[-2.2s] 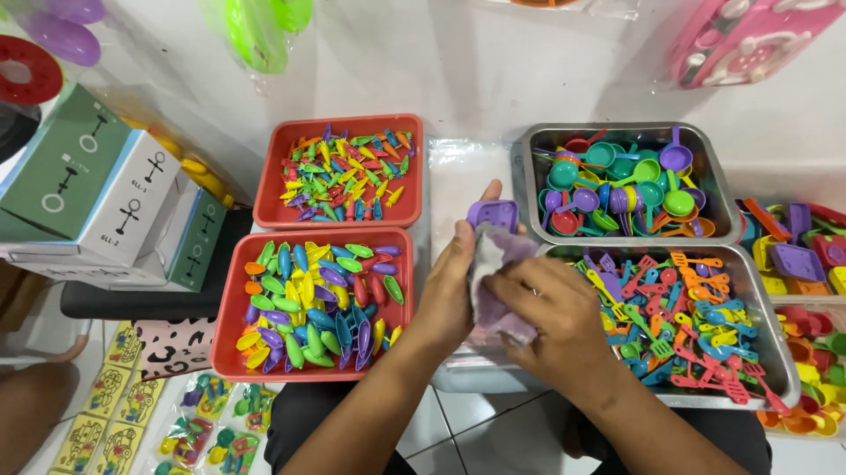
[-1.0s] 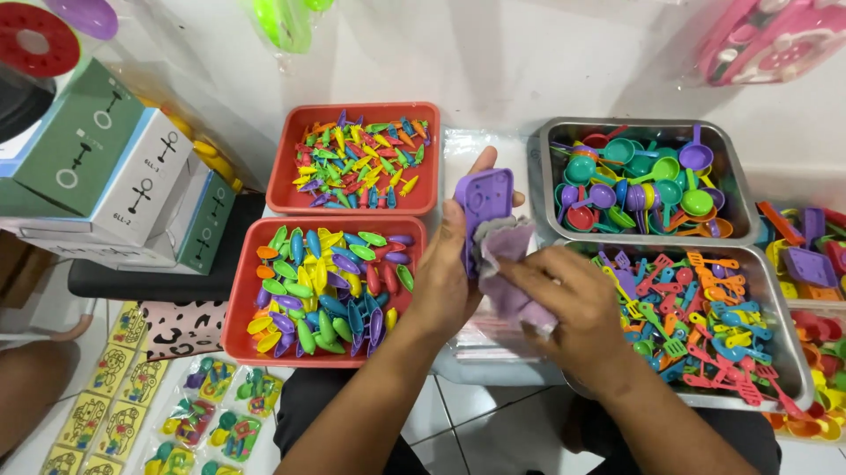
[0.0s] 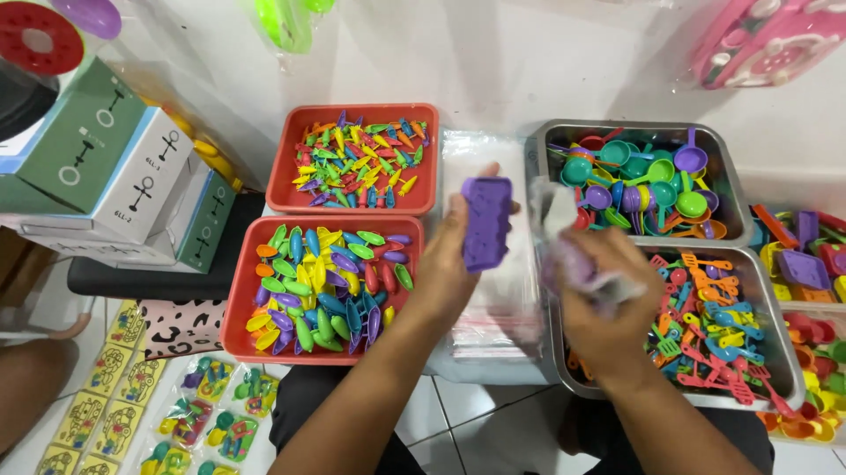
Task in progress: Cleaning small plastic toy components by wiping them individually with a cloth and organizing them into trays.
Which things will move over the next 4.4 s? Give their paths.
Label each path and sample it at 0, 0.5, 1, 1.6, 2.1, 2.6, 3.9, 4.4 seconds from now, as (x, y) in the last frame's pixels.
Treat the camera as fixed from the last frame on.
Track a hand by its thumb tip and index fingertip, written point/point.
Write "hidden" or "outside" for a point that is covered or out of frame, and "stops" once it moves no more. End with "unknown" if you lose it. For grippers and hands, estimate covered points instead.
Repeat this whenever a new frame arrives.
purple and gray cloth: (575, 257) (521, 267) (561, 252) (551, 243) (503, 245) (505, 248) (495, 259) (615, 218)
purple toy stove: (486, 223) (499, 227) (503, 241) (485, 239) hidden hidden (488, 206) (512, 258)
left hand: (447, 198)/(501, 179) (486, 207)/(512, 221) (489, 215)/(526, 198) (506, 220)/(491, 173) (453, 226)/(510, 209) (491, 229)/(529, 242) (435, 206)/(505, 174) (474, 209)/(534, 207)
right hand: (544, 268)/(544, 244) (535, 296)/(511, 260) (564, 267)/(550, 232) (531, 259)/(536, 237) (500, 307)/(496, 245) (504, 303)/(503, 256) (505, 322)/(494, 278) (593, 246)/(604, 221)

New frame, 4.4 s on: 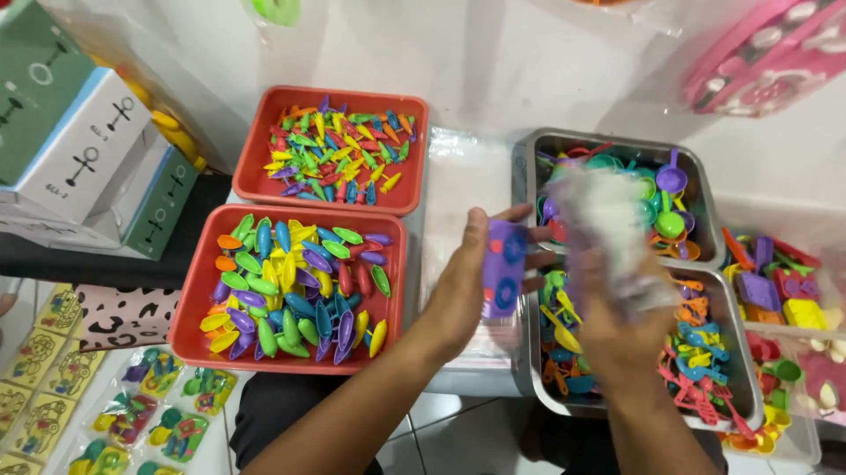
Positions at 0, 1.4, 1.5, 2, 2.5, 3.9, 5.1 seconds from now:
purple and gray cloth: (611, 235) (521, 263) (517, 260) (488, 291) (514, 275) (658, 270) (462, 224)
purple toy stove: (504, 269) (478, 262) (474, 258) (452, 229) (456, 240) (498, 259) (472, 258)
left hand: (470, 217)/(527, 218) (448, 212)/(513, 194) (443, 208)/(509, 191) (409, 210)/(465, 180) (401, 206)/(465, 176) (551, 235)/(541, 197) (458, 219)/(453, 190)
right hand: (586, 262)/(599, 237) (526, 324)/(520, 263) (520, 328)/(514, 263) (486, 330)/(484, 305) (514, 339)/(509, 274) (659, 255)/(657, 236) (746, 351)/(766, 351)

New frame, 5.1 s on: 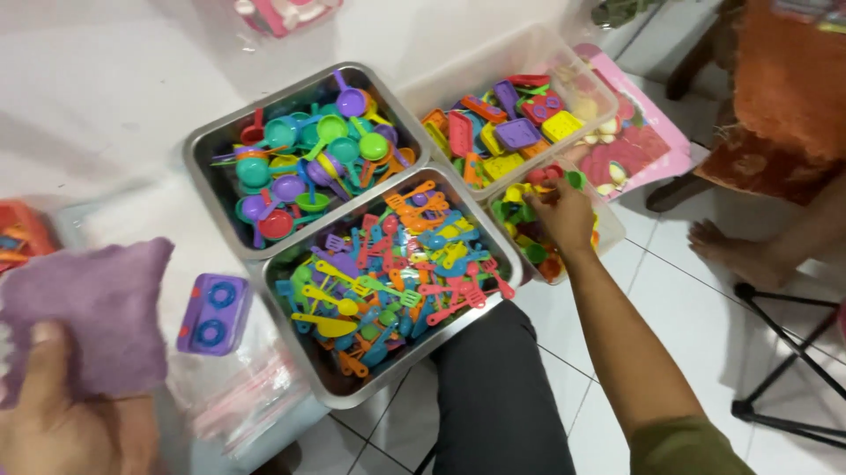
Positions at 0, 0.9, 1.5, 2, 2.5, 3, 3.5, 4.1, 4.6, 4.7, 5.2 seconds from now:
purple and gray cloth: (86, 323) (101, 303) (73, 304) (166, 302) (100, 326) (35, 342) (82, 298) (91, 327) (157, 340) (161, 335) (182, 316)
yellow toy pot: hidden (262, 282) (137, 297) (231, 265) (104, 340) (138, 321) (141, 314) (152, 310) (158, 328) (160, 326) (129, 340)
left hand: (47, 336)/(49, 294) (85, 345)/(111, 303) (74, 380)/(130, 301) (214, 359)/(203, 328) (98, 353)/(145, 322) (67, 383)/(100, 385) (89, 341)/(120, 394) (105, 374)/(115, 344) (168, 352)/(173, 318) (174, 353)/(183, 322) (167, 334)/(175, 293)
right hand: (531, 199)/(546, 187) (273, 313)/(280, 285) (162, 315)/(122, 277) (239, 281)/(221, 240) (134, 352)/(85, 333) (150, 354)/(118, 299) (173, 344)/(145, 284) (169, 344)/(127, 286) (191, 360)/(126, 311) (187, 362)/(129, 311) (152, 369)/(81, 332)

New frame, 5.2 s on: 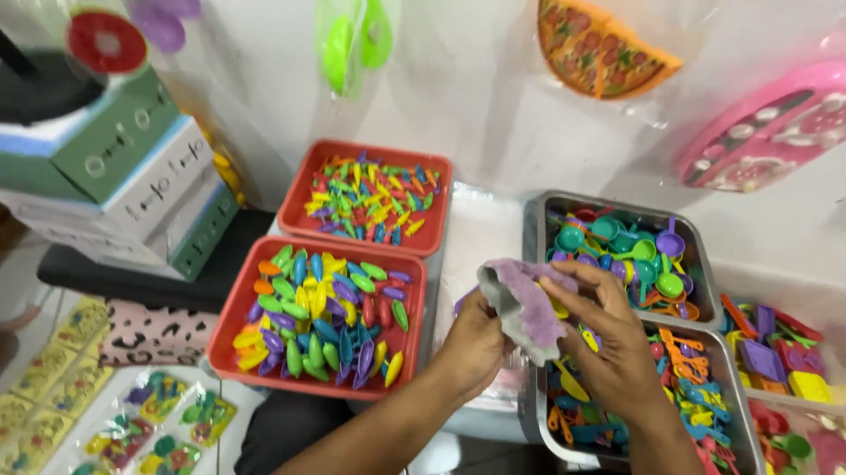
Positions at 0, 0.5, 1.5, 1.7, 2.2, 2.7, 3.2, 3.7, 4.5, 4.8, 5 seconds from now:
purple and gray cloth: (525, 303) (539, 304) (524, 292) (535, 291) (524, 283) (541, 305) (554, 319) (521, 308) (406, 246) (408, 229) (411, 231)
purple toy stove: (464, 303) (464, 303) (464, 303) (464, 303) (464, 303) (464, 303) (464, 303) (464, 303) (464, 303) (505, 295) (506, 302)
yellow toy pot: (558, 306) (564, 300) (552, 299) (549, 298) (545, 296) (566, 308) hidden hidden (491, 274) (499, 281) (501, 285)
left hand: (517, 309)/(523, 286) (531, 310)/(542, 281) (525, 300)/(528, 284) (518, 301)/(526, 285) (505, 295)/(516, 279) (526, 310)/(536, 283) (535, 322)/(534, 311) (496, 304)/(514, 286) (351, 232)/(389, 215) (413, 225)/(404, 206) (417, 229)/(405, 210)
right hand: (549, 331)/(538, 282) (557, 323)/(551, 278) (544, 313)/(551, 284) (547, 317)/(548, 286) (533, 317)/(541, 277) (557, 326)/(557, 291) (566, 310)/(559, 294) (528, 312)/(525, 285) (513, 286)/(485, 258) (513, 316)/(487, 271) (520, 318)/(494, 278)

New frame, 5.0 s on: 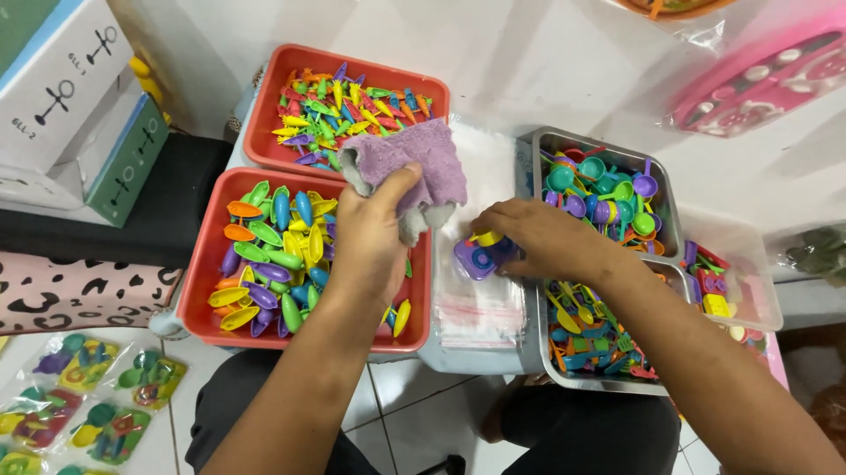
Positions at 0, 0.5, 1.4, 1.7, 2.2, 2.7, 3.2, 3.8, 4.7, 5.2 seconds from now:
purple and gray cloth: (407, 172) (406, 170) (473, 191) (489, 194) (495, 193) (498, 197) (581, 231) (559, 217) (589, 254) (592, 245)
purple toy stove: (484, 255) (492, 206) (489, 179) stops
yellow toy pot: (488, 237) (503, 201) hidden hidden hidden hidden (477, 173) stops
teal toy pan: hidden hidden hidden hidden hidden (637, 175) (622, 239) (562, 238) (578, 243) (589, 246)
left hand: (420, 169)/(398, 146) (421, 163)/(403, 144) (475, 184)/(465, 176) (497, 194)/(479, 180) (495, 184)/(485, 180) (501, 187)/(497, 178) (582, 233)/(592, 246) (566, 236)/(567, 251) (571, 254)/(589, 233) (568, 249)/(583, 227)
right hand: (504, 271)/(478, 230) (500, 229)/(488, 186) (634, 235)/(638, 220) (605, 237)/(611, 211) (606, 191)/(612, 179) (641, 185)/(645, 170) (640, 232)/(618, 211) (550, 258)/(557, 248) (580, 284)/(575, 282) (588, 292)/(585, 269)

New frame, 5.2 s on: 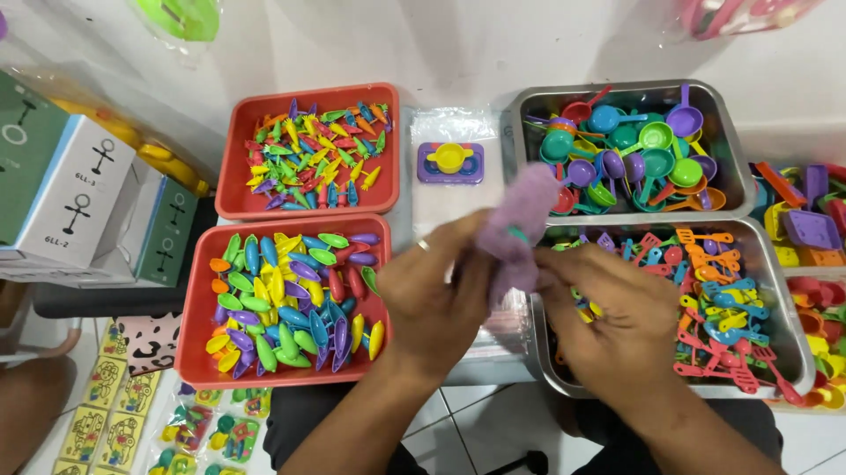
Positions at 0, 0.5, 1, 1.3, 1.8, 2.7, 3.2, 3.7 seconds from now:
purple and gray cloth: (517, 234) (512, 230) (509, 213) (532, 259) (498, 212) (529, 286) (407, 232) (355, 209)
teal toy pan: (518, 235) (498, 201) (499, 218) hidden hidden (568, 240) (531, 255) (448, 213)
left hand: (492, 244)/(495, 217) (499, 220)/(523, 241) (477, 234)/(495, 227) (506, 269)/(515, 237) (473, 234)/(479, 201) (522, 284)/(525, 272) (379, 233)/(412, 213) (261, 193)/(326, 158)
right hand: (539, 286)/(529, 260) (536, 254)/(513, 260) (532, 252)/(513, 245) (560, 278)/(546, 265) (512, 275)/(507, 252) (576, 255)/(568, 225) (562, 243)/(549, 226) (561, 222)/(551, 196)

